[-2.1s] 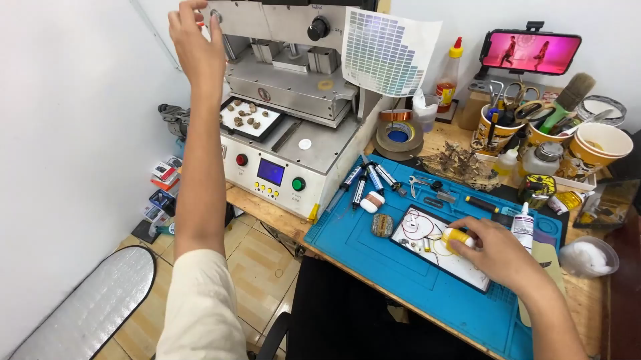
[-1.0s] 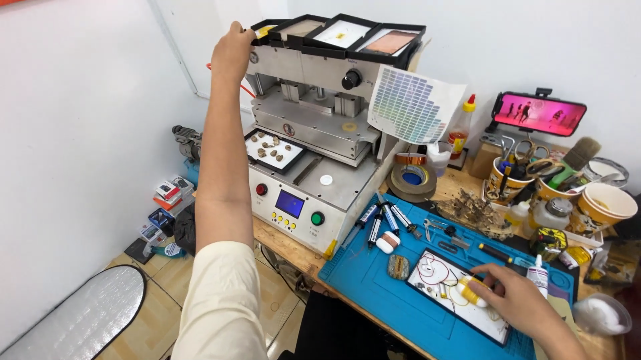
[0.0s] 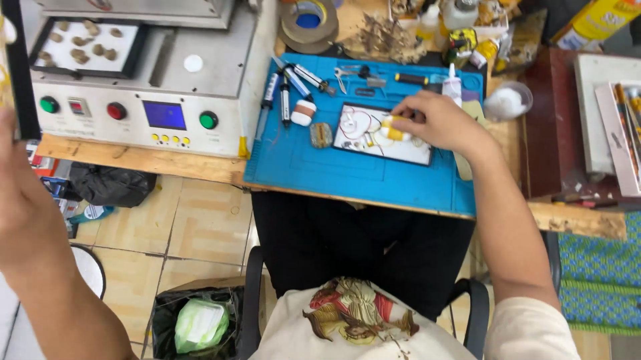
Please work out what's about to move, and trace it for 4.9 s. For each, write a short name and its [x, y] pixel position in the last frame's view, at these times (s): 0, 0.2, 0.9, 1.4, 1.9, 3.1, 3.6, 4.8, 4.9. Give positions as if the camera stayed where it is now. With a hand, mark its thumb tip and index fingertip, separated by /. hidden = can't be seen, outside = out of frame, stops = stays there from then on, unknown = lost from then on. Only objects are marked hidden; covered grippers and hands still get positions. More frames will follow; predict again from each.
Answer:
black tray of yellow rubber bands: [69, 66] [164, 135] [380, 194] [381, 186] [383, 173] stops
white earbud case wrapped in yellow bands: [397, 128] [394, 135] [402, 132] [403, 120] stops
grey stone-textured case: [320, 135] [320, 135] [320, 135] [320, 135] [320, 135] [321, 149] [320, 151] [457, 69] [455, 70]
right hand: [394, 126]/[392, 120] [389, 131]/[388, 125] [397, 122]/[392, 113] [420, 115]/[413, 116] [412, 111]/[415, 113] [418, 95]/[418, 93] [406, 104]/[405, 105] [456, 57]/[455, 51] [454, 57]/[450, 51]

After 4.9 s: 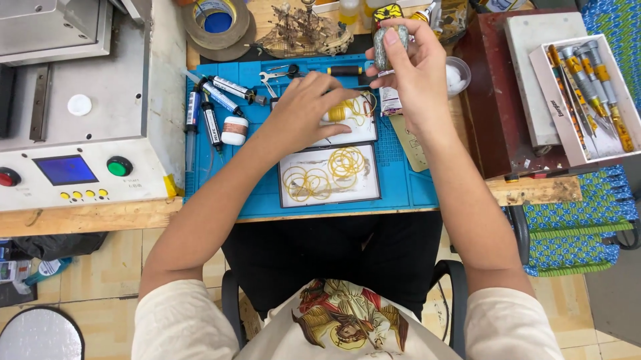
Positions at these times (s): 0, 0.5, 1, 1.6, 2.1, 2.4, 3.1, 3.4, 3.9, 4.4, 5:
white earbud case wrapped in yellow bands: [339, 110] [314, 117] [312, 123] stops
grey stone-textured case: [390, 48] [381, 59] [369, 61] [337, 88] [343, 79] [354, 64] [353, 64] [337, 92] [338, 82] [338, 86] [365, 52]
yellow rubber band: hidden hidden hidden [325, 72] [328, 69] [344, 76] [343, 71] [330, 94] hidden hidden [353, 68]
left hand: [347, 129]/[355, 93] [319, 128]/[332, 110] [333, 111]/[335, 110] [322, 67]/[324, 60] [323, 68]/[324, 61] [339, 93]/[339, 92] [335, 83]/[333, 104] [320, 82]/[315, 97] [320, 61]/[335, 63] [321, 69]/[339, 61] [341, 83]/[352, 85]
right hand: [386, 33]/[382, 25] [372, 46]/[374, 36] [365, 51]/[367, 39] [336, 86]/[328, 54] [343, 78]/[338, 57] [358, 60]/[353, 42] [365, 57]/[352, 34] [344, 89]/[334, 67] [337, 85]/[338, 53] [336, 90]/[338, 61] [370, 50]/[367, 31]

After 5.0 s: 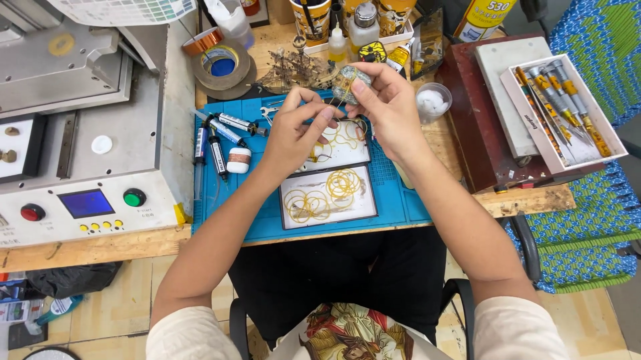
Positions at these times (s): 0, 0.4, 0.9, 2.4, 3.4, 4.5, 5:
grey stone-textured case: [351, 85] [341, 92] [335, 102] [335, 101] [335, 101] [340, 91] [326, 115]
left hand: [330, 113]/[341, 114] [338, 120]/[313, 70] [332, 119]/[328, 76] [327, 119]/[322, 77] [325, 118]/[322, 77] [324, 121]/[323, 117] [303, 91]/[304, 83]
right hand: [354, 83]/[351, 68] [346, 91]/[343, 74] [335, 101]/[334, 77] [337, 101]/[334, 77] [336, 101]/[333, 78] [347, 90]/[346, 71] [329, 112]/[327, 86]

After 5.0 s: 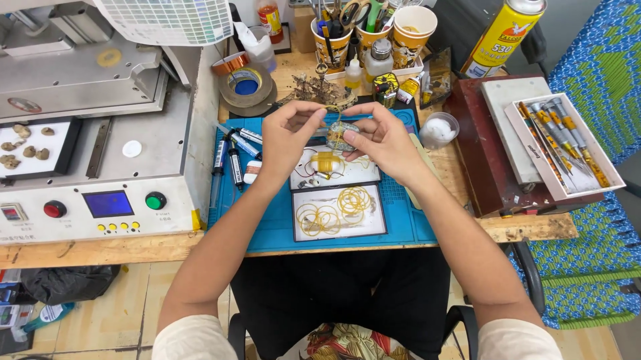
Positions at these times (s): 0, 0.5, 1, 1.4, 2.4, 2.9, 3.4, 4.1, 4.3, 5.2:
grey stone-textured case: [343, 136] [348, 128] [349, 135] [362, 116] [333, 146] [342, 137] [358, 121] [354, 120] [357, 118] [353, 126]
yellow rubber band: [334, 118] [341, 124] [341, 134] [357, 127] [330, 143] [342, 132] [354, 121] hidden hidden hidden
left hand: [324, 113]/[324, 106] [332, 120]/[331, 115] [338, 128]/[339, 123] [350, 146]/[353, 146] [324, 115]/[327, 133] [336, 127]/[347, 122] [350, 141]/[352, 138] [357, 145]/[337, 107] [361, 150]/[341, 106] [345, 141]/[345, 103]
right hand: [346, 133]/[345, 110] [353, 125]/[348, 109] [346, 134]/[341, 114] [371, 111]/[366, 97] [340, 145]/[333, 128] [341, 137]/[346, 115] [359, 119]/[360, 102] [359, 119]/[361, 103] [359, 119]/[362, 103] [357, 122]/[353, 105]

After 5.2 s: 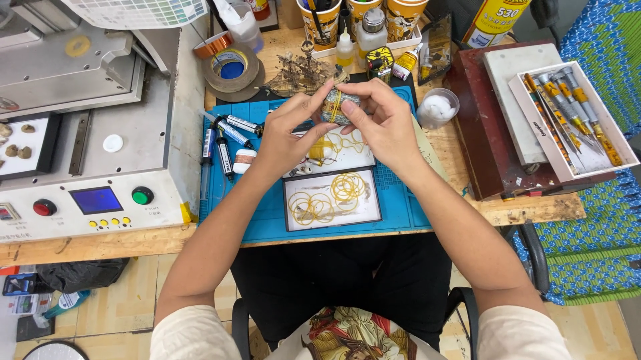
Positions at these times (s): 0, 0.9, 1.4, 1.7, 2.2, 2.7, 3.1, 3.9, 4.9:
grey stone-textured case: [340, 107] [335, 109] [341, 100] [358, 85] [371, 80] [373, 82] [376, 78] [369, 81] [384, 69]
left hand: [334, 124]/[331, 82] [327, 119]/[329, 82] [325, 112]/[326, 78] [342, 142]/[348, 128] [335, 142]/[346, 132] [361, 127]/[366, 112] [373, 133]/[372, 129] [368, 124]/[366, 116] [364, 126]/[368, 122]
right hand: [344, 103]/[340, 85] [338, 110]/[329, 90] [345, 98]/[341, 79] [368, 80]/[365, 69] [375, 76]/[376, 62] [378, 76]/[378, 64] [380, 72]/[380, 61] [376, 73]/[376, 62] [393, 64]/[393, 53]

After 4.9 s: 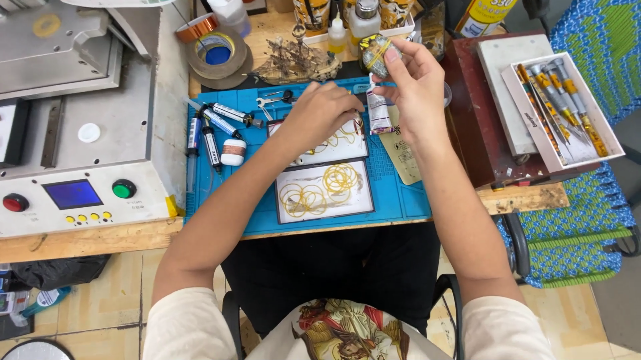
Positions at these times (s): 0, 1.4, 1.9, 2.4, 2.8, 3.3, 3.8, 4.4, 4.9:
grey stone-textured case: [379, 57] [375, 57] [314, 143] [316, 128] [333, 93] [330, 94] [326, 98] [366, 217] [345, 277]
yellow rubber band: hidden [309, 109] [315, 130] [311, 115] [333, 103] [326, 98] [324, 100] [355, 243] [335, 250]
left hand: [356, 116]/[360, 112] [312, 108]/[316, 101] [312, 112]/[317, 103] [297, 97]/[314, 82] [330, 132]/[337, 115] [318, 111]/[314, 87] [317, 111]/[316, 89] [340, 261]/[344, 258] [331, 228]/[335, 238]
right hand: [388, 52]/[387, 41] [385, 55]/[387, 43] [317, 139]/[311, 127] [323, 126]/[314, 114] [339, 92]/[334, 72] [335, 92]/[334, 71] [331, 100]/[331, 76] [375, 220]/[373, 196] [358, 277]/[343, 253]

